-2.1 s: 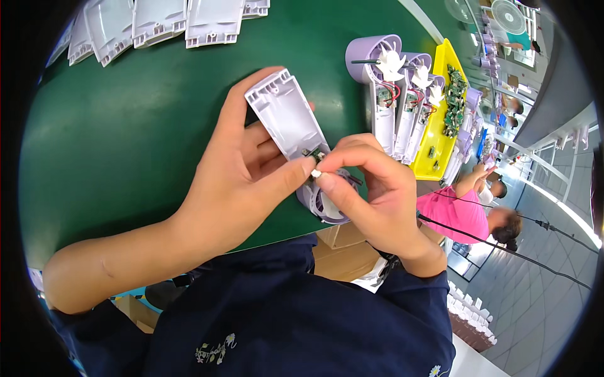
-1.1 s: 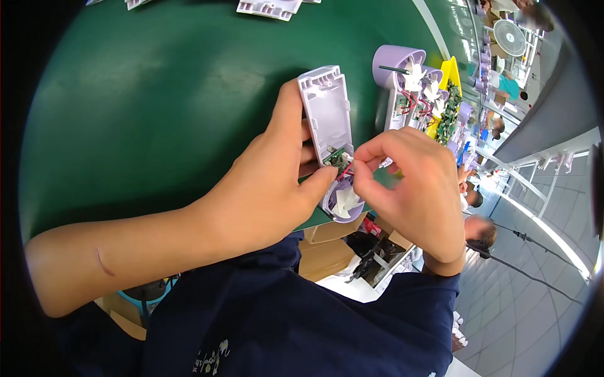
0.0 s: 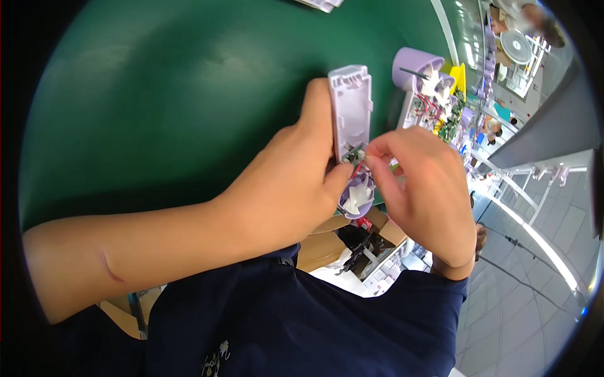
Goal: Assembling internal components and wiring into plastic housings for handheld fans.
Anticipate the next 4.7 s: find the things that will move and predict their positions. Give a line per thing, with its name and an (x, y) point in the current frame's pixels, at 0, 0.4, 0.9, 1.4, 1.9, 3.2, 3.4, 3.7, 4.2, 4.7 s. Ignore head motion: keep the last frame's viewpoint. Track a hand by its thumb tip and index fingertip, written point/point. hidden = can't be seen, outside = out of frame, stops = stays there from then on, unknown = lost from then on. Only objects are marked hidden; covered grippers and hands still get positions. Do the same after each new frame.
lilac handheld fan housing with circuit board: (354, 141) (352, 141) (349, 142) (342, 144) (345, 141) (303, 161) (316, 126) (340, 94) (382, 46) (398, 8)
lilac handheld fan housing with circuit board: (416, 92) (416, 92) (416, 92) (416, 92) (416, 92) (416, 92) (416, 92) (416, 92) (431, 108) (462, 88)
lilac handheld fan housing with circuit board: (439, 102) (439, 102) (439, 102) (439, 102) (439, 102) (439, 102) (439, 102) (439, 102) (432, 99) (444, 66)
lilac handheld fan housing with circuit board: (438, 123) (438, 123) (438, 123) (438, 123) (438, 123) (438, 123) (438, 123) (438, 123) (438, 109) (452, 77)
right hand: (376, 157)/(379, 152) (376, 157)/(378, 152) (372, 157)/(377, 153) (368, 159)/(376, 154) (367, 152)/(376, 151) (341, 180)/(361, 140) (364, 142)/(410, 100) (371, 133)/(420, 117) (362, 101)/(412, 92) (383, 62)/(423, 58)

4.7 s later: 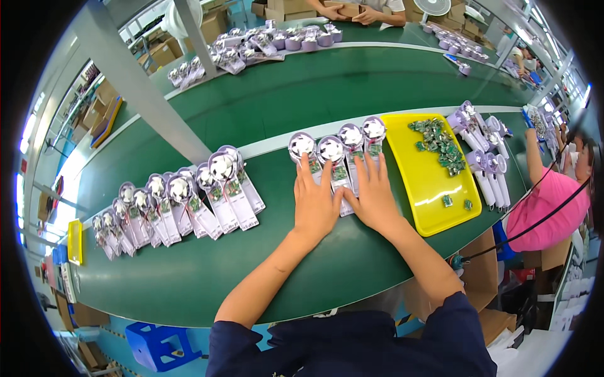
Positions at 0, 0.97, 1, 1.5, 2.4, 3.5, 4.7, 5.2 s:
lilac handheld fan housing with circuit board: (307, 165) (300, 77) (299, 74) (304, 66) (269, 75) stops
lilac handheld fan housing with circuit board: (337, 172) (327, 75) (326, 71) (331, 69) stops
lilac handheld fan housing with circuit board: (354, 154) (335, 74) (333, 71) (335, 62) (390, 59) stops
lilac handheld fan housing with circuit board: (374, 144) (352, 73) (350, 70) (351, 66) (338, 67) hidden hidden hidden
lilac handheld fan housing with circuit board: (231, 188) (231, 188) (231, 188) (231, 188) (237, 181) (272, 169) (263, 186) (249, 187)
lilac handheld fan housing with circuit board: (245, 181) hidden hidden hidden (227, 172) (242, 175) (269, 189) (272, 186)
left hand: (338, 186)/(326, 160) (320, 91)/(310, 78) (318, 89)/(309, 77) (315, 86)/(306, 70) (220, 198)/(203, 179) (239, 208)/(233, 189) (275, 181)/(258, 154) (207, 202)/(177, 183)
right hand: (345, 187)/(358, 156) (329, 97)/(337, 77) (329, 94)/(336, 74) (331, 76)/(353, 63) (244, 186)/(256, 146) (287, 162)/(292, 155) (297, 175)/(302, 172) (218, 192)/(211, 166)

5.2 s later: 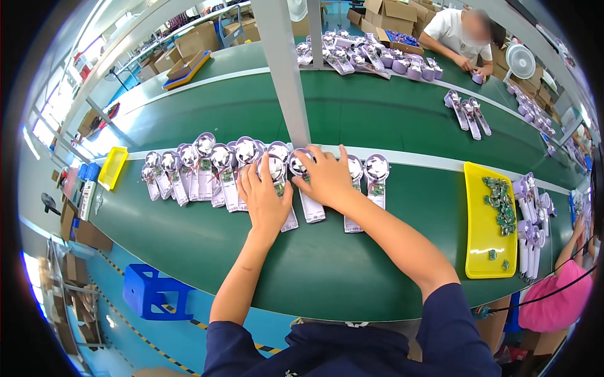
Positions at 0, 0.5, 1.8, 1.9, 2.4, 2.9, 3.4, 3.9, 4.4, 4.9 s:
lilac handheld fan housing with circuit board: (377, 181) (377, 181) (377, 181) (377, 181) (377, 181) (406, 235) (408, 249) (399, 256) (413, 275) (420, 268)
lilac handheld fan housing with circuit board: (353, 191) (359, 204) (363, 201) (363, 201) (363, 201) (365, 250) (375, 259) (372, 246) (378, 237) (378, 237)
lilac handheld fan housing with circuit board: (307, 184) (336, 187) (342, 184) (342, 184) (342, 184) (351, 224) (370, 223) (365, 216) stops
lilac handheld fan housing with circuit board: (279, 190) (308, 187) (317, 177) (317, 176) (320, 190) (325, 231) (340, 226) (327, 229) stops
lilac handheld fan housing with circuit board: (279, 160) (281, 169) (289, 195) (286, 194) (296, 191) (303, 219) (323, 214) stops
left hand: (286, 182)/(264, 153) (314, 171)/(296, 145) (286, 181)/(297, 158) (282, 182)/(292, 157) (319, 172)/(313, 152) (340, 224)/(343, 195) (371, 275)/(392, 234) (374, 255)/(386, 216) (383, 303)/(404, 271) (397, 292)/(416, 259)
right hand: (299, 177)/(301, 150) (331, 183)/(347, 162) (309, 182)/(310, 154) (305, 179)/(310, 151) (352, 163)/(363, 137) (358, 224)/(372, 195) (424, 250)/(430, 230) (388, 272)/(401, 255) (397, 287)/(413, 276) (423, 277)/(424, 270)

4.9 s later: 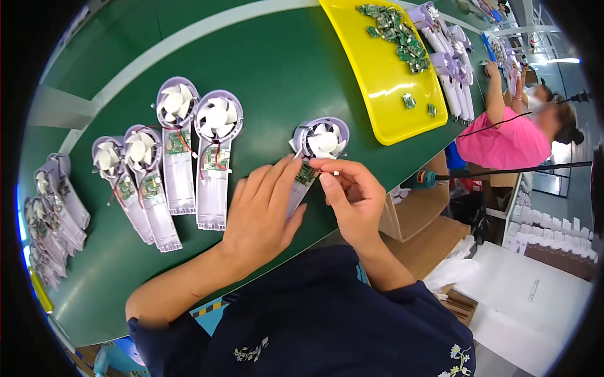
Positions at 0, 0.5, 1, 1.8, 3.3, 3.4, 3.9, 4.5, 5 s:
lilac handheld fan housing with circuit board: (308, 170) (311, 175) (308, 175) (322, 174) (315, 171) stops
left hand: (297, 209)/(297, 159) (299, 215)/(301, 164) (298, 213)/(299, 166) (314, 235)/(324, 223) (330, 187)/(319, 161) stops
right hand: (320, 177)/(318, 166) (327, 187)/(323, 173) (334, 173)/(337, 153) (349, 161)/(350, 154) (357, 170)/(354, 163) (357, 170)/(355, 163) (356, 164)/(353, 161) (349, 159)/(350, 153) (349, 164)/(355, 158)

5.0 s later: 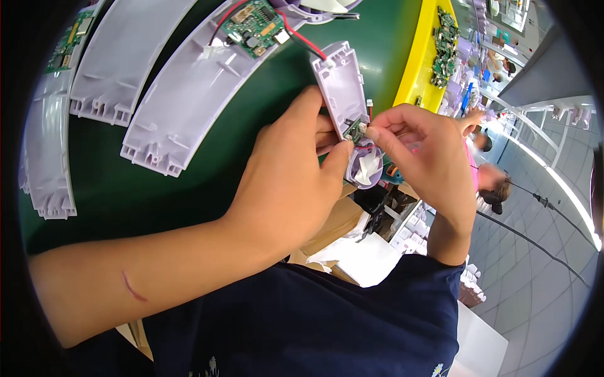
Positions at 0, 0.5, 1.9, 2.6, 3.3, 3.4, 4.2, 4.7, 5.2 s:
lilac handheld fan housing with circuit board: (351, 119) (347, 122) (347, 121) (335, 129) (350, 124) stops
left hand: (349, 146)/(345, 110) (341, 145)/(337, 109) (340, 148)/(336, 103) (333, 151)/(331, 103) (345, 151)/(341, 112) (345, 151)/(342, 113) (349, 143)/(345, 111) (347, 144)/(340, 117) (347, 147)/(340, 113)
right hand: (375, 132)/(379, 128) (375, 124)/(376, 100) (369, 148)/(365, 142) (365, 153)/(359, 151) (377, 143)/(383, 136) (377, 142)/(383, 135) (372, 133)/(382, 131) (375, 134)/(380, 129) (371, 133)/(376, 133)

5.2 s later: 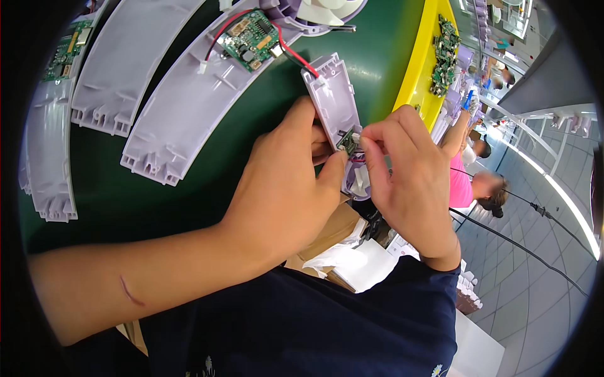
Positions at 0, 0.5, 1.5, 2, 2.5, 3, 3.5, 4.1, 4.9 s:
lilac handheld fan housing with circuit board: (343, 130) (347, 133) (377, 141) (385, 146) (388, 142) (370, 139) (394, 66) (426, 38) (426, 38)
left hand: (343, 154)/(336, 121) (335, 149)/(328, 115) (331, 158)/(325, 112) (337, 144)/(323, 141) (332, 140)/(322, 141) (312, 127)/(302, 130) (298, 115)/(300, 88) (304, 138)/(310, 126) outside
right hand: (366, 141)/(371, 141) (337, 181)/(371, 129) (365, 155)/(387, 128) (335, 144)/(361, 103) (331, 143)/(356, 102) (314, 132)/(340, 93) (339, 50)/(361, 30) (520, 92)/(520, 99) (458, 3)/outside

